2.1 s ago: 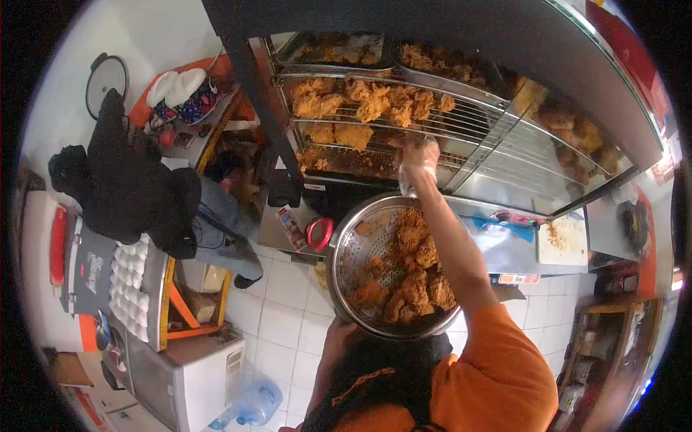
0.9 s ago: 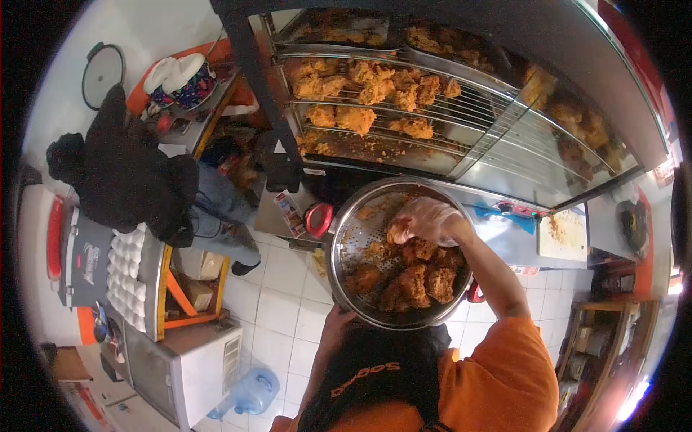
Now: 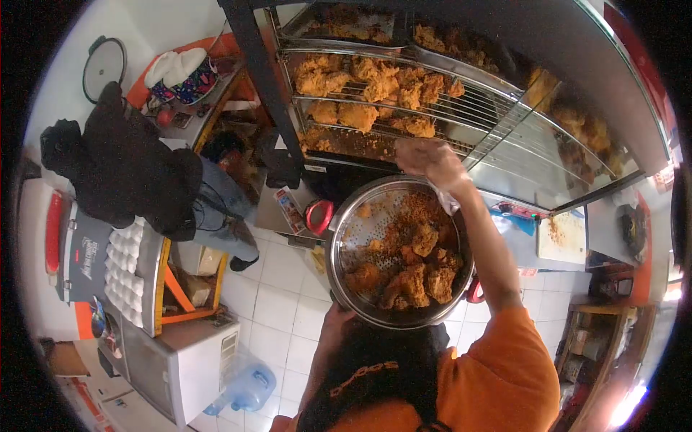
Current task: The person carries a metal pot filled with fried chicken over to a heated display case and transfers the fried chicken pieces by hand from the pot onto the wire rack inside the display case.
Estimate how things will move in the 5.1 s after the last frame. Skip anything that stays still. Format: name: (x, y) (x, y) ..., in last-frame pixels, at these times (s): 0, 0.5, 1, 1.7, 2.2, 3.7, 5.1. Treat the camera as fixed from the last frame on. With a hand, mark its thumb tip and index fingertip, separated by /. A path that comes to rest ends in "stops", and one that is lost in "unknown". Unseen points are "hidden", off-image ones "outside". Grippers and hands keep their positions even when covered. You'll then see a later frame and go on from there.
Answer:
fried chicken piece: (425, 240) (421, 235) (411, 217) hidden hidden hidden hidden
fried chicken piece: (411, 283) (411, 283) (411, 283) (411, 283) (410, 277) (433, 93) (411, 82)
fried chicken piece: hidden hidden hidden hidden hidden (435, 286) (362, 109)
right hand: (407, 157)/(401, 147) (421, 239)/(414, 228) (411, 212)/(408, 198) (407, 159)/(401, 153) (420, 287)/(402, 274) (444, 73)/(451, 63) (372, 98)/(357, 100)

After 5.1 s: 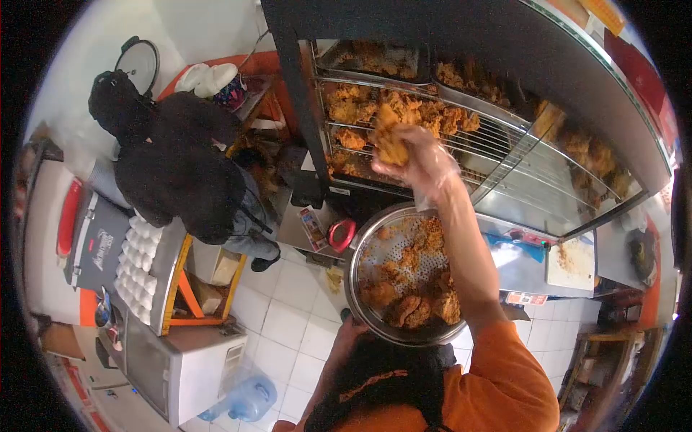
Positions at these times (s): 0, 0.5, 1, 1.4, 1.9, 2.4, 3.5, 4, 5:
fried chicken piece: (389, 138) (356, 96) (358, 93) (358, 93) (358, 93) (358, 93) hidden hidden hidden
fried chicken piece: (448, 308) (448, 308) (448, 308) (446, 310) (466, 156) (449, 120) stops
fried chicken piece: hidden hidden (451, 283) (451, 283) (451, 283) (451, 283) (459, 138) (430, 128) (430, 128)
fried chicken piece: hidden hidden hidden hidden (439, 307) (439, 307) (439, 307) (439, 307) (420, 174)
right hand: (399, 128)/(384, 130) (350, 100)/(357, 93) (393, 202)/(379, 196) (449, 312)/(446, 300) (469, 167)/(476, 151) (490, 154)/(496, 127) (452, 154)/(464, 141) (460, 134)/(481, 118) (442, 178)/(440, 159)

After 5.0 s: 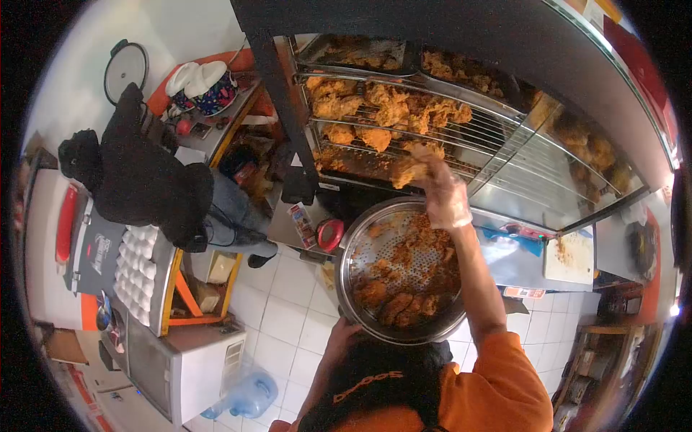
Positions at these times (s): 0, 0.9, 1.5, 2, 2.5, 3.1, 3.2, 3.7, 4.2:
fried chicken piece: (409, 170) (403, 146) stops
fried chicken piece: (431, 303) (431, 303) (418, 196) (350, 135) (337, 134) stops
fried chicken piece: (395, 308) (395, 308) (395, 308) (395, 308) (395, 308) (399, 303) (402, 280) (446, 139) (449, 119)
right hand: (431, 173)/(429, 153) (430, 301)/(430, 290) (435, 211)/(428, 179) (346, 131)/(353, 129) (368, 229)/(366, 219) (411, 309)/(409, 293) (416, 290)/(409, 275) (445, 150)/(445, 141) (454, 124)/(465, 115)

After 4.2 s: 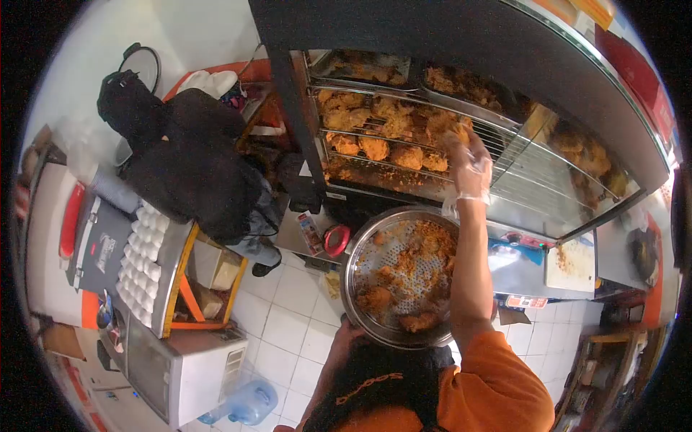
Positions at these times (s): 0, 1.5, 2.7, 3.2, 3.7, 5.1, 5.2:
fried chicken piece: (450, 130) (454, 144) (454, 144) (454, 144) (454, 144) hidden hidden
fried chicken piece: (417, 322) (429, 242) (465, 137) (463, 135) (469, 140) stops
right hand: (455, 135)/(466, 127) (444, 247)/(431, 239) (460, 150)/(469, 124) (455, 149)/(461, 125) (386, 297)/(386, 291) (451, 180)/(454, 164) (492, 188)/(498, 174)

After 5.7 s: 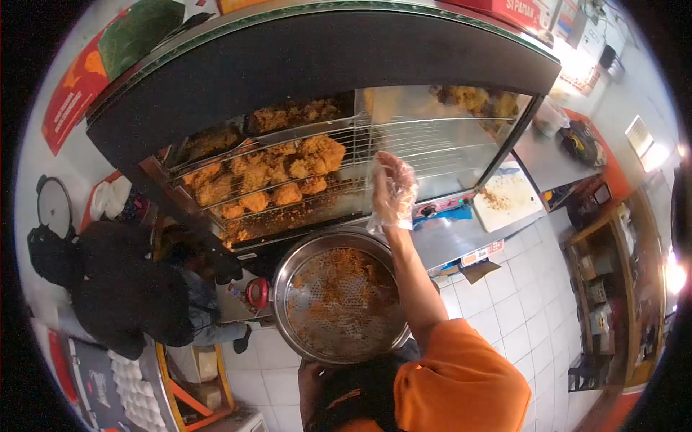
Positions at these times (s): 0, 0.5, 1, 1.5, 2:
sliding glass door: (443, 149) (351, 160) (270, 171) stops
left hand: (326, 368)/(323, 360) (331, 367)/(325, 354) (336, 365)/(326, 349) (331, 359)/(325, 351) (340, 360)/(342, 357)
right hand: (380, 167)/(381, 155) (288, 202)/(281, 180) (219, 229)/(205, 199) (266, 237)/(259, 227) (400, 246)/(400, 244)

